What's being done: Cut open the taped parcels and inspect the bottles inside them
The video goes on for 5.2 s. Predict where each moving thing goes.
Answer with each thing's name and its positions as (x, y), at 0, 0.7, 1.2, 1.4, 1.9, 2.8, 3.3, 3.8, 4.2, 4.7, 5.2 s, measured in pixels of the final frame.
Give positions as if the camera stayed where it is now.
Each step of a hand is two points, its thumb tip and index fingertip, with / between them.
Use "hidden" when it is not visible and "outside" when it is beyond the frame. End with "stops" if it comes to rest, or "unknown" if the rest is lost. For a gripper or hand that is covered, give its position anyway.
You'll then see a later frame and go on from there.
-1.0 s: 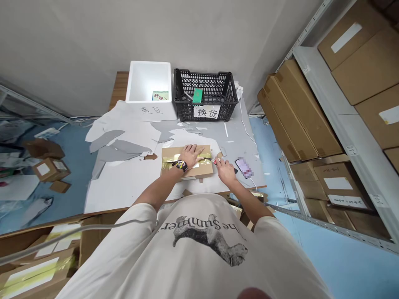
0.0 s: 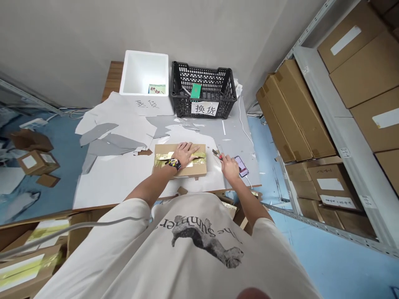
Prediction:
red and black utility knife: (221, 159) (217, 165) (223, 158) (210, 153) (217, 154) (221, 168) (181, 170) (137, 172) (136, 168) (144, 170) (108, 175)
left hand: (198, 155)/(200, 147) (197, 156)/(199, 147) (196, 166)/(199, 155) (199, 173)/(200, 161) (201, 180)/(201, 163) (199, 179)/(203, 164) (195, 165)/(192, 152) (137, 171)/(145, 171) (141, 167)/(149, 165) (149, 172)/(148, 174) (106, 175)/(118, 172)
right hand: (221, 163)/(221, 154) (213, 166)/(212, 158) (222, 159)/(220, 153) (208, 157)/(209, 149) (212, 153)/(211, 152) (210, 169)/(215, 169) unknown

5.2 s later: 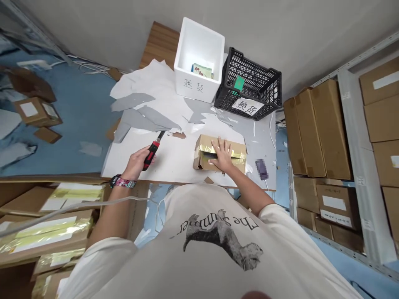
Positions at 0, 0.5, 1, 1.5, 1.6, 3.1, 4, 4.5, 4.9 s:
red and black utility knife: (153, 150) (188, 152) (186, 138) (166, 149) (167, 150) hidden (214, 153) (224, 158) (252, 164)
left hand: (152, 150)/(156, 148) (188, 155)/(193, 149) (182, 143)/(187, 138) (181, 148)/(180, 144) (199, 149)/(197, 147) unknown
right hand: (210, 156)/(212, 141) (211, 146)/(211, 139) (213, 142)/(215, 142) (223, 153)/(222, 150) (242, 152)/(241, 152) (241, 156)/(237, 152) (220, 155)/(205, 149) (228, 158)/(215, 154) (258, 167)/(245, 161)

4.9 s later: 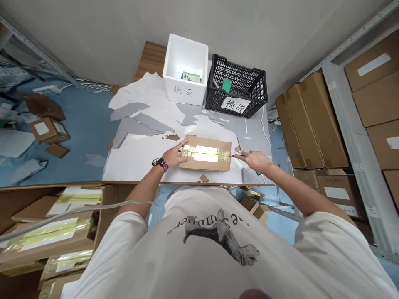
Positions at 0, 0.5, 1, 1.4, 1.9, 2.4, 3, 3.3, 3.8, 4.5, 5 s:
red and black utility knife: (242, 157) (246, 159) (245, 161) (254, 150) (242, 163) (237, 153) (238, 148) (227, 139) (244, 156) (248, 159) (185, 151)
left hand: (190, 158)/(188, 141) (189, 159)/(186, 142) (187, 158)/(183, 142) (213, 157)/(215, 140) (222, 153)/(222, 142) (221, 148)/(221, 141) (223, 170)/(222, 153) (222, 170)/(223, 156) (223, 173)/(222, 157) (223, 172)/(224, 155) (190, 151)/(186, 148)
right hand: (249, 159)/(236, 156) (253, 162)/(240, 158) (255, 166)/(242, 161) (256, 158)/(254, 146) (244, 169)/(238, 162) (238, 161)/(233, 152) (236, 154)/(235, 147) (224, 151)/(225, 138) (241, 157)/(236, 157) (247, 158)/(242, 158) (199, 167)/(196, 158)

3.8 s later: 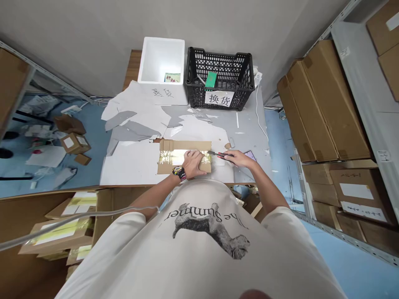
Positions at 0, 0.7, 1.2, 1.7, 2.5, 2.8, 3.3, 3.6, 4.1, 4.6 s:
red and black utility knife: (224, 156) (228, 158) (158, 156) (152, 161) (156, 163) (160, 159) (156, 159) (154, 167) (152, 171) (146, 165)
left hand: (206, 175)/(205, 158) (206, 174)/(206, 155) (160, 156)/(163, 152) (147, 163)/(155, 160) (151, 165)/(160, 164) (155, 162)/(161, 162) (154, 161)/(161, 158) (151, 169)/(157, 168) (150, 175)/(159, 172) (140, 169)/(149, 162)
right hand: (222, 156)/(220, 156) (228, 158)/(226, 157) (173, 171)/(172, 162) (176, 175)/(175, 163) (175, 167)/(176, 166) (176, 164)/(178, 165) (176, 163)/(178, 163) (173, 166)/(178, 168) (172, 166)/(177, 167) (179, 161)/(176, 151)

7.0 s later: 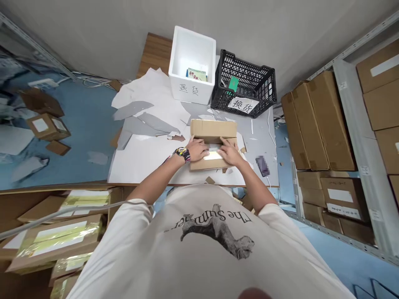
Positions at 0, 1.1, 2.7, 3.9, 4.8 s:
cardboard parcel with yellow tape: (213, 148) (211, 157) (211, 145) (217, 135) (224, 131)
green and white product box: hidden hidden (215, 147) (204, 132) (215, 165)
left hand: (208, 152)/(208, 152) (195, 180)/(198, 155) (208, 148)/(209, 143) (212, 144)/(206, 143) (216, 171)/(211, 162)
right hand: (218, 150)/(218, 151) (232, 165)/(230, 145) (220, 158)/(218, 157) (221, 156)/(218, 154) (221, 165)/(216, 167)

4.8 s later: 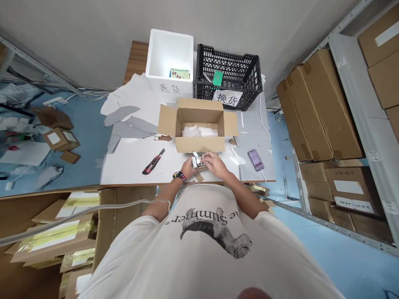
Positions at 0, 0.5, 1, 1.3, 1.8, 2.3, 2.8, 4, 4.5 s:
light blue bottle: hidden hidden hidden (199, 155) (213, 138) (207, 135) (195, 131) (192, 133) (199, 143)
left hand: (203, 168)/(198, 159) (201, 167)/(198, 160) (199, 166)/(196, 161) (202, 165)/(198, 160) (184, 159)/(182, 156) (190, 142)/(207, 146) (187, 144)/(186, 132) (185, 153)/(184, 134) (193, 160)/(192, 139)
right hand: (205, 162)/(200, 163) (200, 163)/(200, 156) (198, 165)/(197, 160) (199, 162)/(198, 152) (220, 134)/(222, 125) (227, 108)/(210, 106) (189, 114)/(192, 98) (193, 124)/(201, 103) (206, 132)/(208, 115)

